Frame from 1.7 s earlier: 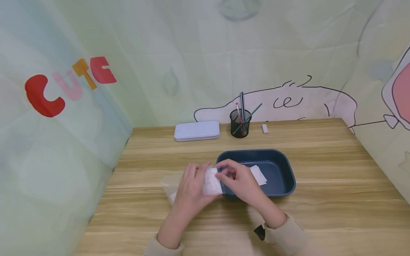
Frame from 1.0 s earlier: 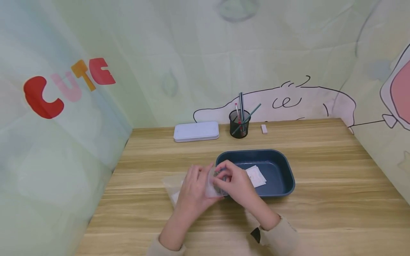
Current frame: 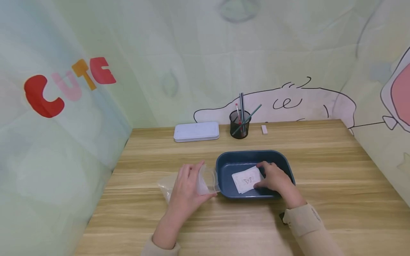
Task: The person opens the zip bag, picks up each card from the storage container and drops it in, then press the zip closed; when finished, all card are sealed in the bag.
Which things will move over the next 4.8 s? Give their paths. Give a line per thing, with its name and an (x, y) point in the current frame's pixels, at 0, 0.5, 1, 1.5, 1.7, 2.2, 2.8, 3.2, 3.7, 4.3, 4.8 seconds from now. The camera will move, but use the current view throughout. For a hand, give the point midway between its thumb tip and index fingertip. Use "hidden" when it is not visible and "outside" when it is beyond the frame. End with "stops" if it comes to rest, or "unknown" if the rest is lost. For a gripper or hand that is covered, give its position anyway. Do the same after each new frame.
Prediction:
white butterfly card: (247, 179) (247, 179) (247, 177) (248, 176) (246, 177) (246, 174) (245, 168) (238, 166) (227, 171) (216, 178) (209, 181)
right hand: (247, 175) (247, 174) (248, 173) (248, 171) (248, 170) (250, 167) (249, 157) (246, 153) (236, 158) (222, 164) (211, 168)

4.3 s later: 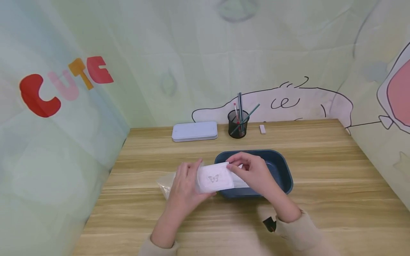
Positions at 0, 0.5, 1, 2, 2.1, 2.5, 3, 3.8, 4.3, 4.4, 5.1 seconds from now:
white butterfly card: (214, 178) (207, 180) (204, 183) hidden hidden hidden hidden hidden hidden hidden hidden
white butterfly card: (242, 181) (242, 181) (242, 181) (242, 181) (242, 181) (242, 172) (242, 173) (240, 167) (243, 160) (242, 158) hidden
right hand: (220, 164) (209, 168) (206, 172) (241, 173) (242, 173) (243, 172) (245, 173) (243, 162) (244, 154) (244, 152) (237, 152)

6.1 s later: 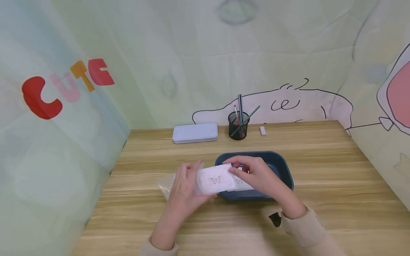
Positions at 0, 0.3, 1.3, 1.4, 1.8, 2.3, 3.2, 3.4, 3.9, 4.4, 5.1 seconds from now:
white butterfly card: (215, 179) (211, 181) (205, 184) (205, 184) hidden hidden hidden hidden hidden hidden hidden
white butterfly card: (241, 181) (241, 181) (241, 181) (241, 181) (241, 181) (241, 181) (239, 181) (240, 181) (240, 180) (241, 173) (239, 161)
right hand: (219, 167) (214, 169) (201, 175) (201, 176) (208, 174) (241, 174) (241, 177) (242, 178) (242, 175) (243, 164) (246, 153)

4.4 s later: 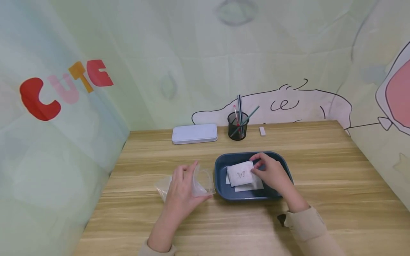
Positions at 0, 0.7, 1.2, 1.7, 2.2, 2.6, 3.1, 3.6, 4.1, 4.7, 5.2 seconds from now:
white butterfly card: (242, 174) (239, 162) (229, 170) (219, 177) (216, 179) (208, 182) (204, 185) hidden hidden hidden hidden
left hand: (197, 178) (197, 177) (198, 177) (198, 176) (199, 176) (200, 177) (203, 179) (207, 179) (204, 179) (200, 178) (199, 178)
right hand: (243, 165) (246, 154) (237, 160) (227, 166) (223, 167) (212, 171) (202, 176) (197, 181) (216, 167) (242, 176) (243, 176)

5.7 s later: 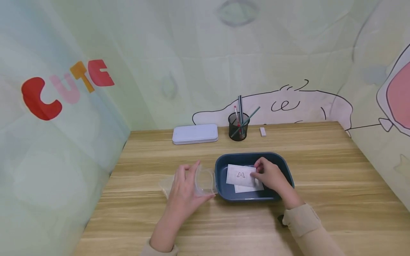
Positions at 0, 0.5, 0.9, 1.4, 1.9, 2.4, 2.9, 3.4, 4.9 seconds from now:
white butterfly card: (242, 175) (243, 165) (244, 161) (235, 166) (224, 176) (215, 180) (210, 183) (207, 184) hidden
right hand: (245, 169) (248, 159) (250, 153) (242, 156) (230, 164) (218, 168) (211, 169) (204, 172) (246, 179)

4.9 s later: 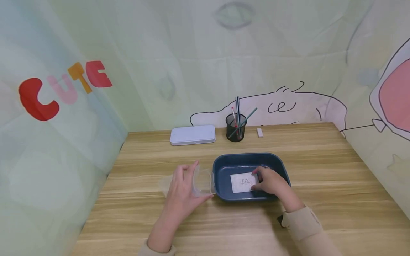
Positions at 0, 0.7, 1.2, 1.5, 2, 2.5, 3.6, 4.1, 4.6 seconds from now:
white butterfly card: (245, 182) (246, 181) (247, 180) (248, 175) (245, 162) (235, 169) (221, 177) (213, 181) (210, 182)
right hand: (243, 179) (246, 180) (246, 177) (246, 166) (246, 155) (237, 160) (219, 168) (206, 170) (201, 174)

